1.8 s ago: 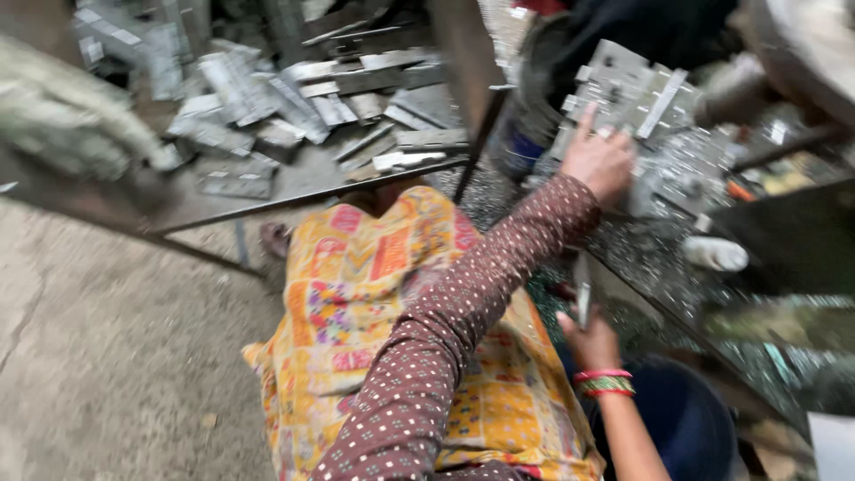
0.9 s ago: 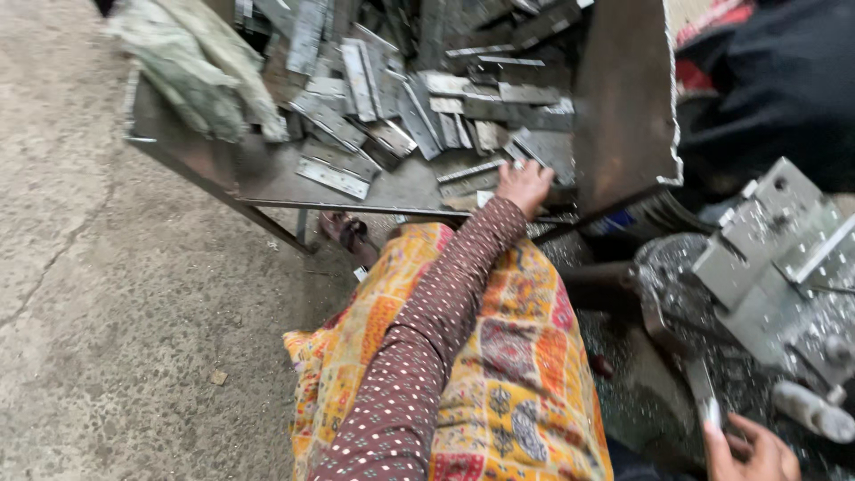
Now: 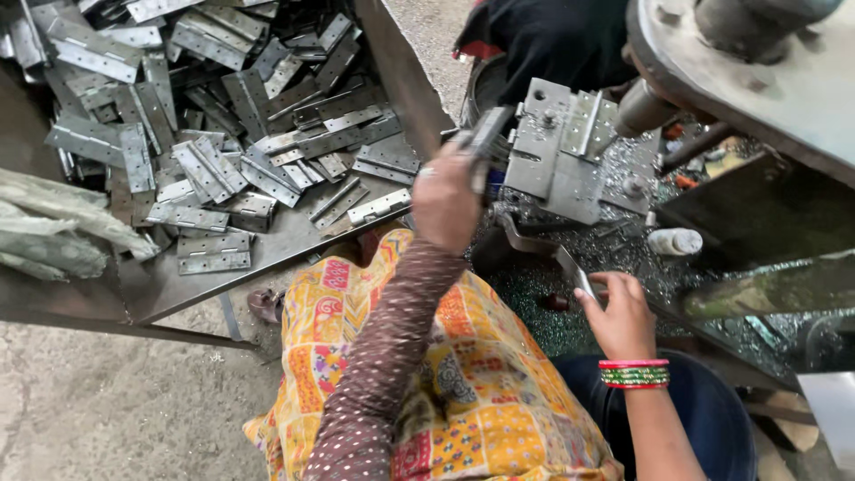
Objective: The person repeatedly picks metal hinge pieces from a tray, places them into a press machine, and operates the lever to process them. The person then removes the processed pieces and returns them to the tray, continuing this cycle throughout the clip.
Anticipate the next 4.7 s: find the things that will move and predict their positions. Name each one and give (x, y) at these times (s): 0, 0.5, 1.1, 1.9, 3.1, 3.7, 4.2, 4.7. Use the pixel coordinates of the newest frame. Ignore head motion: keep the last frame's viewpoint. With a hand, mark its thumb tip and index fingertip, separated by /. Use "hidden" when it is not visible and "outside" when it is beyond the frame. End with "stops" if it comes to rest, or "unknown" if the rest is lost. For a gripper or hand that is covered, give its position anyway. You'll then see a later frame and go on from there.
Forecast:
bent metal press lever: (564, 259) (577, 272) (555, 279) (571, 264) (573, 272) (577, 273) (569, 265) (553, 283)
steel hinge: (588, 124) (588, 124) (588, 107) hidden hidden hidden hidden hidden
steel hinge: (484, 136) (580, 190) (578, 168) (582, 140) (575, 176) (541, 186) (575, 181) (576, 170)
left hand: (479, 167)/(467, 161) (575, 225)/(564, 194) (562, 203)/(562, 181) (569, 180)/(567, 171) (567, 221)/(565, 204) (598, 174)/(597, 168) (575, 214)/(559, 190) (563, 205)/(557, 186)
right hand: (580, 292)/(594, 278) (576, 292)/(594, 272) (547, 322)/(577, 304) (566, 304)/(593, 299) (586, 286)/(612, 268) (606, 281)/(628, 269) (591, 287)/(612, 271) (541, 327)/(569, 313)

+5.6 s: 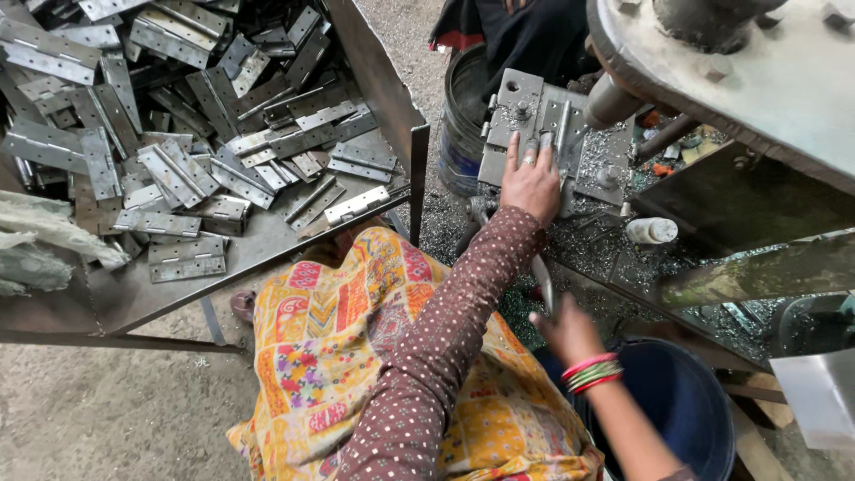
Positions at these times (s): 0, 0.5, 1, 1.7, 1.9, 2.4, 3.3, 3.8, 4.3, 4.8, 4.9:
bent metal press lever: (540, 267) (548, 259) (550, 263) (549, 242) (546, 245) (543, 254) (539, 276) (543, 276) (547, 264) (545, 260) (536, 277)
steel hinge: (561, 130) (564, 117) (568, 115) (568, 115) (568, 115) (568, 115) (570, 104) (569, 87) hidden hidden hidden
steel hinge: (275, 175) (275, 175) (275, 175) (272, 161) (251, 151) (425, 161) (562, 166) (560, 143) (562, 135) stops
left hand: (547, 176)/(547, 166) (546, 164)/(546, 157) (486, 187)/(489, 164) (292, 170)/(292, 163) (285, 157)/(284, 147) (409, 191)/(413, 179) (539, 207)/(542, 182) (545, 181)/(541, 168) (549, 177)/(547, 168) (543, 178)/(543, 165) (541, 176)/(542, 166)
right hand: (536, 312)/(557, 306) (545, 306)/(572, 299) (553, 307)/(579, 315) (558, 300)/(576, 303) (555, 298)/(573, 302) (545, 299)/(574, 301) (534, 320)/(557, 310) (537, 314)/(561, 307) (541, 306)/(568, 297) (538, 310)/(568, 305) (531, 315)/(556, 315)

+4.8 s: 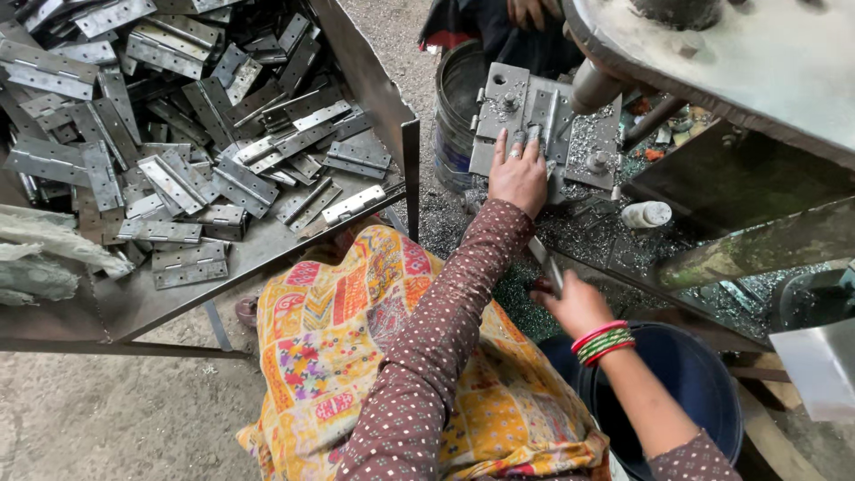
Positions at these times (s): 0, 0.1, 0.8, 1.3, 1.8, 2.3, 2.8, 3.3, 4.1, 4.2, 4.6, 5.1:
bent metal press lever: (540, 251) (531, 268) (530, 265) (549, 254) (549, 256) (543, 244) (538, 262) (536, 270) (537, 266) (539, 257) (537, 264) (533, 271)
steel hinge: (549, 122) (547, 123) (553, 104) (550, 187) (551, 149) (535, 160) (551, 154) (551, 157) (550, 133) (550, 140) (555, 116) (554, 123)
left hand: (534, 168)/(534, 157) (532, 167)/(533, 157) (536, 153)/(535, 153) (534, 228)/(537, 203) (576, 159)/(575, 147) (539, 198)/(515, 169) (540, 184)/(536, 162) (537, 191)/(535, 169) (533, 180)/(531, 166) (536, 179)/(534, 166) (541, 170)/(542, 159) (537, 171)/(537, 155)
right hand: (534, 300)/(563, 294) (527, 306)/(552, 305) (522, 313)/(544, 306) (581, 261)/(602, 252) (577, 263)/(600, 252) (566, 264)/(586, 254) (529, 308)/(549, 292) (529, 309)/(552, 294) (527, 309)/(553, 299) (533, 301)/(562, 291) (530, 306)/(551, 293) (526, 306)/(545, 305)

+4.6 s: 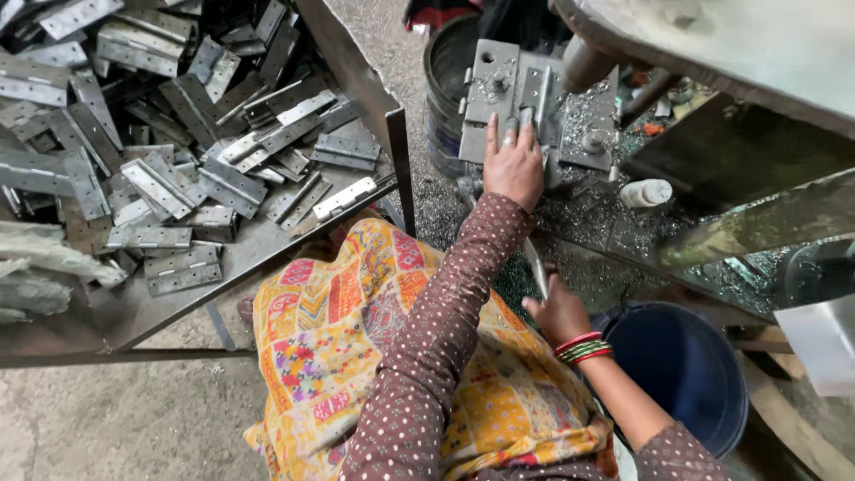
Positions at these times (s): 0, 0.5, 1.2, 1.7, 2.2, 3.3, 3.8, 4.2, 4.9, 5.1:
bent metal press lever: (532, 254) (527, 262) (541, 255) (536, 228) (545, 224) (526, 227) (535, 239) (540, 246) (545, 246) (542, 259)
steel hinge: (541, 100) (540, 108) (548, 82) (539, 93) (539, 93) (539, 93) (539, 93) (543, 90) (549, 72) hidden
steel hinge: (287, 132) (287, 132) (287, 132) (287, 132) (294, 161) (316, 165) (500, 152) (537, 155) (544, 133) (545, 127)
left hand: (529, 158)/(530, 146) (525, 159)/(524, 142) (536, 150)/(533, 152) (291, 164)/(280, 142) (298, 179)/(292, 169) (302, 196)/(298, 182) (479, 201)/(474, 161) (526, 192)/(520, 169) (533, 167)/(528, 155) (531, 165)/(528, 151)
right hand: (526, 297)/(547, 282) (522, 298)/(542, 295) (534, 301)/(556, 301) (549, 278)/(577, 264) (562, 279)/(589, 264) (541, 276)/(563, 264) (539, 284)/(563, 270) (537, 290)/(569, 277) (542, 296)/(570, 285) (533, 302)/(562, 296)

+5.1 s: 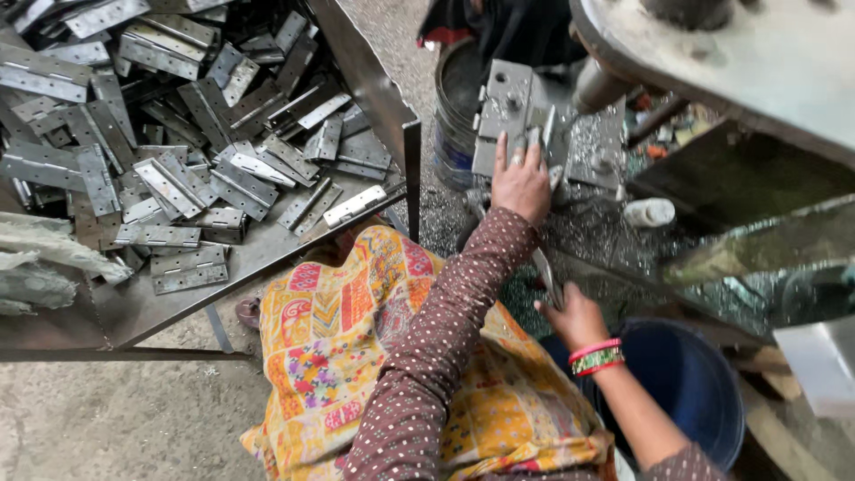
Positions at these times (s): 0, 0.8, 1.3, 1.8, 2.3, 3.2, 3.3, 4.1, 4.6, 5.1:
bent metal press lever: (542, 263) (542, 244) (537, 255) (529, 263) (556, 257) (549, 248) (549, 247) (543, 248) (533, 267) (532, 267)
steel hinge: (548, 135) (544, 127) (543, 119) (542, 105) (548, 199) (522, 151) (522, 148) (544, 169) (543, 155) (540, 132)
left hand: (534, 171)/(531, 157) (533, 171)/(530, 165) (531, 165)/(533, 152) (527, 143)/(529, 143) (536, 225)/(540, 209) (489, 169)/(492, 146) (491, 161)/(500, 146) (536, 207)/(526, 188) (534, 191)/(527, 169) (532, 166)/(528, 144)
right hand: (532, 305)/(561, 300) (541, 290)/(570, 279) (533, 302)/(560, 287) (524, 309)/(549, 288) (578, 260)/(621, 240) (572, 263)/(598, 247) (571, 262)/(596, 247) (565, 267)/(587, 251) (524, 310)/(546, 292) (532, 308)/(554, 296)

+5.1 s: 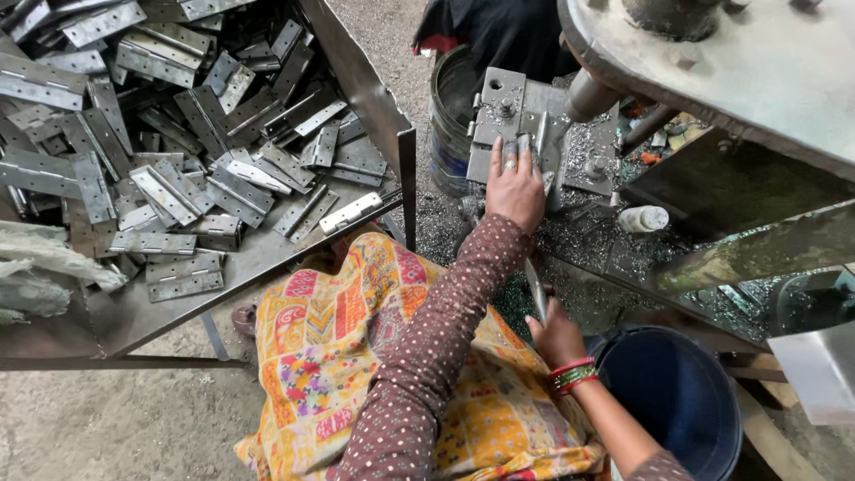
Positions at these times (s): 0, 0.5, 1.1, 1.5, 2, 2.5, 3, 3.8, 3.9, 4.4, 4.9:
bent metal press lever: (530, 274) (537, 259) (533, 267) (545, 265) (557, 244) (537, 243) (540, 254) (533, 279) stops
steel hinge: (540, 140) (545, 124) (546, 108) (551, 117) (551, 117) (551, 117) (551, 117) (551, 103) (551, 110) hidden hidden
steel hinge: (238, 195) (238, 195) (238, 195) (238, 195) (232, 189) (224, 182) (524, 181) (546, 167) (545, 172) (542, 150) (549, 128)
left hand: (531, 174)/(527, 152) (538, 164)/(531, 159) (537, 152)/(534, 146) (478, 170)/(482, 150) (266, 198)/(256, 189) (243, 194)/(242, 188) (509, 221)/(514, 203) (529, 211)/(526, 192) (530, 206)/(527, 191) (526, 197)/(525, 185) (535, 184)/(535, 172)
right hand: (529, 315)/(552, 303) (533, 303)/(556, 293) (531, 313)/(550, 314) (544, 306)/(573, 304) (571, 297)/(590, 299) (548, 293)/(566, 295) (540, 301)/(569, 300) (527, 322)/(547, 308) (534, 313)/(553, 302) (529, 322)/(551, 316) (523, 323)/(546, 315)

